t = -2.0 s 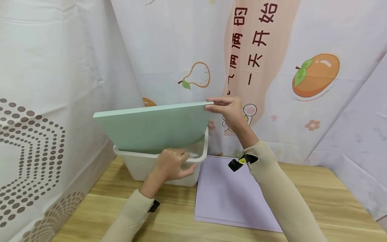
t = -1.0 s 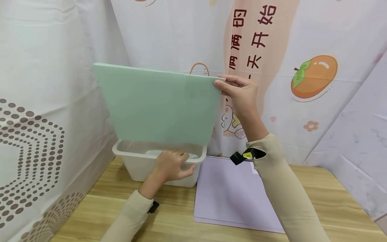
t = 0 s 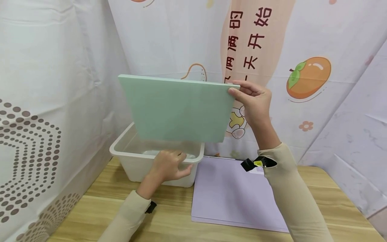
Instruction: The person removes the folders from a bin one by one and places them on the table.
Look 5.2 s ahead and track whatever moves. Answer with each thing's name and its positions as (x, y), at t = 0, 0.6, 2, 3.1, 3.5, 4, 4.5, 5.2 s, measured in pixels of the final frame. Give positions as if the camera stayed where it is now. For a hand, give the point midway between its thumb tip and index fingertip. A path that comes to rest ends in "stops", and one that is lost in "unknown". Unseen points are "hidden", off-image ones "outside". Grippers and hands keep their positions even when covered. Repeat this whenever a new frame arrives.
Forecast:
mint green folder: (179, 112) (186, 111) (232, 112) (258, 121) (268, 143) (256, 153) (256, 163) (250, 175)
right hand: (230, 85) (238, 86) (290, 89) (326, 107) (324, 115) (307, 125) (306, 130) (292, 146)

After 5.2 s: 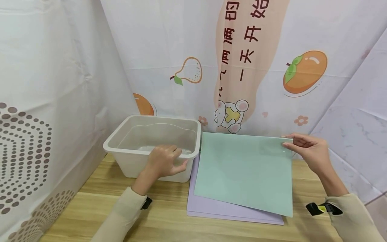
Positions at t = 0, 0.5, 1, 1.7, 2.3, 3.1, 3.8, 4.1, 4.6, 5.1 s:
mint green folder: (245, 171) (244, 175) (242, 174) (241, 169) (242, 170) (243, 170) (242, 172) (240, 172) (238, 173) (236, 174)
right hand: (287, 142) (284, 144) (281, 143) (280, 137) (280, 137) (282, 138) (278, 139) (275, 140) (272, 140) (270, 141)

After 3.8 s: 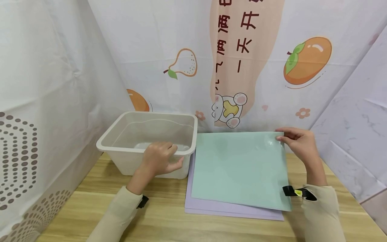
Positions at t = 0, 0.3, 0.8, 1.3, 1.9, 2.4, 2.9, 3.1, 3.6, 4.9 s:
mint green folder: (240, 169) (238, 169) (236, 170) (234, 171) stops
right hand: (278, 135) (275, 135) (272, 136) (269, 137) (268, 137) stops

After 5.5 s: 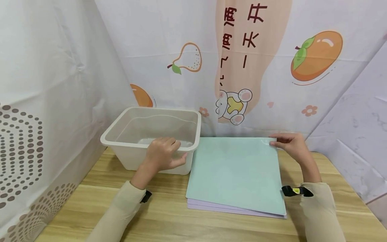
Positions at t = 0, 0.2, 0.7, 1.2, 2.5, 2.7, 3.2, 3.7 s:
right hand: (272, 141) (271, 142) (268, 145) (267, 147) stops

